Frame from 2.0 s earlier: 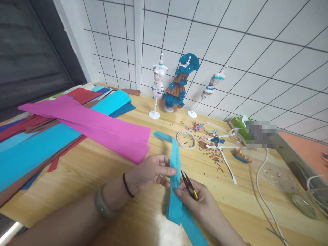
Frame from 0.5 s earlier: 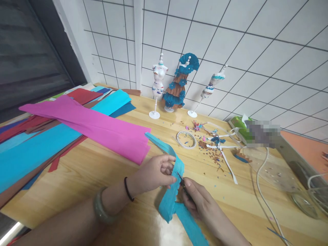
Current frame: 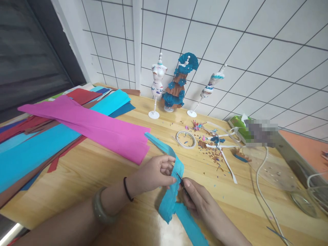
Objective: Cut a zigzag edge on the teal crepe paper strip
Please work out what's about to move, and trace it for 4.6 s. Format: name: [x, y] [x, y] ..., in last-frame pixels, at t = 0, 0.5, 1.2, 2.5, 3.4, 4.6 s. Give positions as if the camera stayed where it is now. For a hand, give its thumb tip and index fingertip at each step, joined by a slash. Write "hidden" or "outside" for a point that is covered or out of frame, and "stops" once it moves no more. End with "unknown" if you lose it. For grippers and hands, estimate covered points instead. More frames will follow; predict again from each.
teal crepe paper strip: [171, 194] [171, 194] [175, 195] [189, 193] [187, 192] [192, 193]
black and yellow thread snips: [184, 187] [184, 186] [184, 183] [187, 177] [186, 176] [189, 173]
left hand: [180, 183]/[179, 164] [180, 183]/[179, 165] [181, 172]/[175, 173] [181, 174]/[177, 174] [181, 173]/[178, 173] [181, 175]/[182, 179]
right hand: [184, 179]/[188, 200] [184, 178]/[182, 197] [185, 178]/[185, 196] [187, 174]/[179, 188] [188, 177]/[177, 189] [191, 173]/[185, 187]

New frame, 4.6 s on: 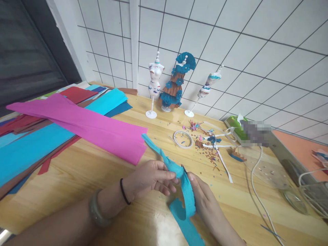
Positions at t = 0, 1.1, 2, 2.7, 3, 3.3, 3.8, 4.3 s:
teal crepe paper strip: [188, 193] [175, 194] [163, 194] stops
black and yellow thread snips: [186, 174] [188, 185] [180, 188] stops
left hand: [178, 175]/[178, 180] [174, 166]/[176, 169] [175, 176]/[175, 164] [175, 180]/[174, 157] [176, 180]/[173, 157] [176, 178]/[173, 157] [176, 177]/[173, 157] [176, 178]/[174, 159]
right hand: [188, 174]/[181, 188] [173, 188]/[178, 193] [182, 180]/[172, 194] [180, 181]/[173, 196] [180, 179]/[175, 197] [180, 180]/[176, 198] [180, 179]/[177, 198] [180, 181]/[178, 200]

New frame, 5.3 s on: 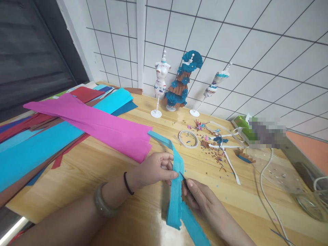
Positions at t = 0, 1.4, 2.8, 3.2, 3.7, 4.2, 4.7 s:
teal crepe paper strip: [176, 195] [191, 194] [183, 195] [180, 196] [177, 199] [176, 201] [175, 201]
black and yellow thread snips: [186, 184] [189, 177] [193, 183] [187, 186] [184, 189] stops
left hand: [184, 177]/[180, 171] [185, 177]/[183, 178] [181, 166]/[178, 170] [180, 180]/[179, 167] [177, 187]/[181, 174] [177, 190]/[182, 177] [178, 191]/[178, 182]
right hand: [188, 179]/[185, 199] [189, 174]/[181, 189] [180, 183]/[184, 191] [186, 180]/[185, 194] [184, 184]/[187, 204] [183, 186]/[185, 207] [182, 186]/[185, 207]

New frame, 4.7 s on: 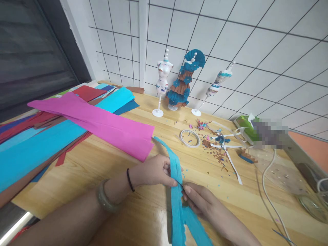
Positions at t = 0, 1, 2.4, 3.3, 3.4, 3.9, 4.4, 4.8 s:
teal crepe paper strip: [176, 200] [181, 198] [195, 193] [182, 197] [181, 198] [180, 202] [178, 203] [177, 204]
black and yellow thread snips: [183, 189] [187, 186] [191, 175] [194, 181] [192, 180] [188, 188] [186, 187] [185, 187]
left hand: [180, 189]/[180, 181] [181, 179]/[176, 175] [188, 174]/[186, 172] [185, 168]/[182, 169] [184, 172]/[182, 169] [183, 179]/[178, 170] stops
right hand: [184, 185]/[186, 205] [186, 180]/[182, 196] [192, 172]/[184, 185] [181, 183]/[185, 189] [185, 181]/[186, 191] [187, 180]/[192, 202] [186, 181]/[189, 201] [185, 182]/[187, 201]

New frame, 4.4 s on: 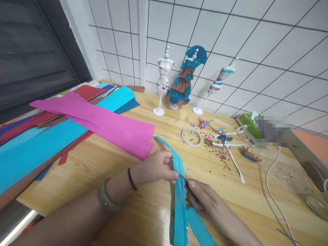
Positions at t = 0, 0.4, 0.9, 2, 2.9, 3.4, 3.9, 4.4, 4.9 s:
black and yellow thread snips: [188, 186] [187, 186] [187, 185] [190, 181] [193, 175] [196, 181] [191, 180] [189, 187] [188, 188]
left hand: [182, 178]/[178, 170] [184, 177]/[178, 171] [183, 172]/[176, 170] [184, 173]/[181, 167] [186, 171]/[183, 172] [185, 165]/[179, 173] [184, 171]/[181, 167] [183, 180]/[182, 168] [182, 180]/[182, 167]
right hand: [188, 180]/[191, 200] [186, 181]/[188, 200] [186, 180]/[186, 199] [190, 175]/[191, 195] [195, 171]/[191, 186] [182, 183]/[186, 189] [185, 182]/[183, 190] [189, 179]/[191, 199] [188, 180]/[184, 197]

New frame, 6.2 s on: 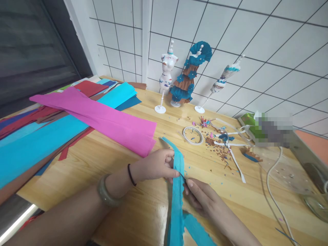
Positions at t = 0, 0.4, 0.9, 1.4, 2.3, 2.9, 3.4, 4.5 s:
teal crepe paper strip: [177, 204] [188, 203] [190, 197] [190, 195] [184, 195] [182, 200] hidden [173, 206]
black and yellow thread snips: [187, 184] [188, 178] [192, 177] [193, 176] [198, 176] [194, 179] [190, 184] [186, 183]
left hand: [185, 178]/[183, 168] [184, 175]/[185, 158] [186, 175]/[184, 159] [188, 174]/[186, 173] [186, 170]/[182, 172] [185, 165]/[183, 163] unknown
right hand: [187, 178]/[187, 197] [188, 176]/[187, 194] [191, 173]/[188, 189] [193, 171]/[194, 190] [188, 178]/[185, 178] [185, 180]/[183, 186] [189, 177]/[191, 196] [186, 179]/[188, 198]

